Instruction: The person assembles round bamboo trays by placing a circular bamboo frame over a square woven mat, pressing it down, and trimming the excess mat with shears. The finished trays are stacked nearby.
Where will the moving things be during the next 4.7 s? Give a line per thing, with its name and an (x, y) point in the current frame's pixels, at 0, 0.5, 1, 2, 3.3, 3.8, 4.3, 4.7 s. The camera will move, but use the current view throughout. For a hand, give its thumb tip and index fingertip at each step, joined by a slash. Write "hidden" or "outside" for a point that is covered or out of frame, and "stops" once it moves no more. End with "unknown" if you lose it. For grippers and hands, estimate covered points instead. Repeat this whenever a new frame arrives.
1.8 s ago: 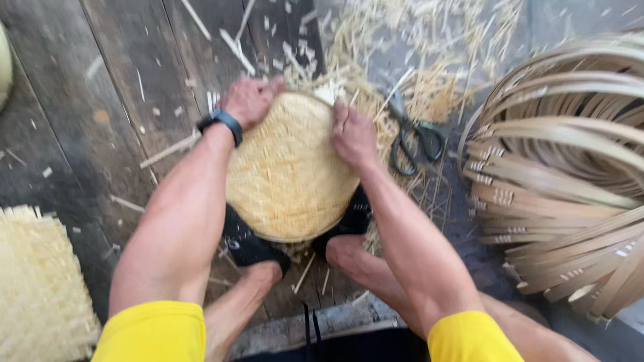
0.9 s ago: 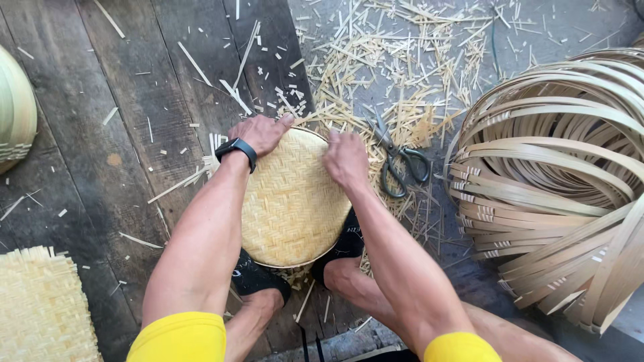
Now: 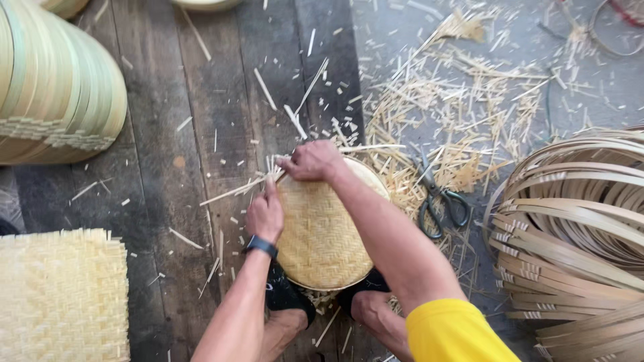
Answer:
round woven bamboo tray on wooden mold: (328, 225) (324, 224) (324, 205) (325, 216) (303, 240) (304, 248) (301, 252) (314, 229)
metal shears with dark loop handles: (434, 194) (434, 194) (434, 194) (434, 194) (434, 194) (425, 193) (419, 202) (419, 232)
left hand: (264, 175)/(271, 205) (266, 160)/(274, 187) (246, 202)/(244, 208) (249, 201)/(260, 193) (275, 228)/(250, 197) (278, 230)/(259, 201) (276, 230)/(257, 199) (291, 214)/(296, 180)
right hand: (273, 158)/(305, 171) (285, 147)/(298, 143) (473, 234)/(482, 223) (395, 208)/(389, 203) (491, 269)/(454, 270) (428, 222)/(446, 204) (411, 231)/(423, 226) (410, 242)/(424, 236)

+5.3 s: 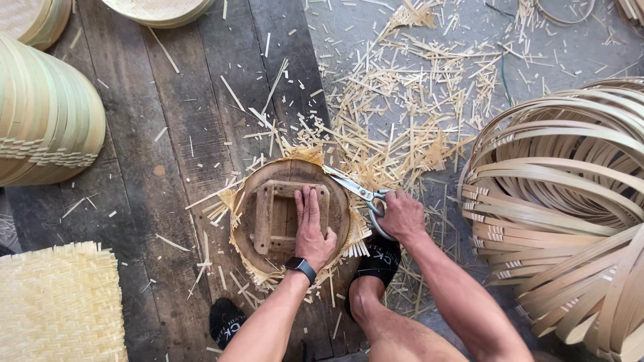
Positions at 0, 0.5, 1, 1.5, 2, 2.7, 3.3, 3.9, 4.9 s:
metal shears with dark loop handles: (366, 196) (364, 184) (344, 180) (340, 178) (344, 177) (359, 188) (344, 181) (359, 185) (368, 187)
left hand: (327, 228)/(309, 188) (318, 241)/(318, 195) (302, 251)/(323, 211) (334, 226)/(295, 193) (327, 245)/(303, 201) (306, 272)/(312, 223) (332, 209)/(279, 195) (328, 240)/(299, 195) (314, 241)/(290, 200)
right hand: (375, 203)/(388, 201) (366, 191)/(381, 182) (358, 190)/(373, 183) (359, 189)/(372, 177) (361, 183)/(371, 175) (367, 200)/(381, 187) (360, 192)/(374, 179) (372, 189)/(382, 188) (375, 189)/(389, 182)

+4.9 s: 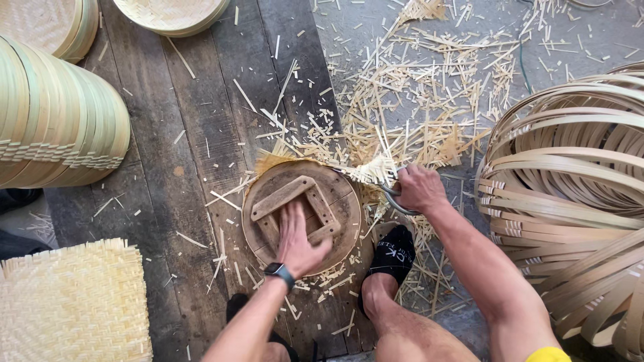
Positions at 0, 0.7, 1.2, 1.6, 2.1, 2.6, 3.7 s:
round woven bamboo tray on wooden mold: (301, 216) (303, 219) (303, 220) (303, 220) (305, 223) (306, 226) (313, 237)
metal shears with dark loop handles: (382, 184) (355, 178) (354, 177) (379, 178) (363, 182) (366, 181) (425, 176)
left hand: (328, 239)/(304, 198) (341, 234)/(311, 199) (331, 252)/(318, 206) (318, 262)/(324, 214) (307, 265)/(328, 224) (304, 266)/(328, 232) (333, 192)/(331, 183)
right hand: (389, 186)/(404, 178) (374, 176)/(383, 164) (371, 173)/(383, 168) (388, 190)/(405, 171) (380, 195)/(389, 176) (378, 197)/(392, 173) (350, 216)/(354, 215)

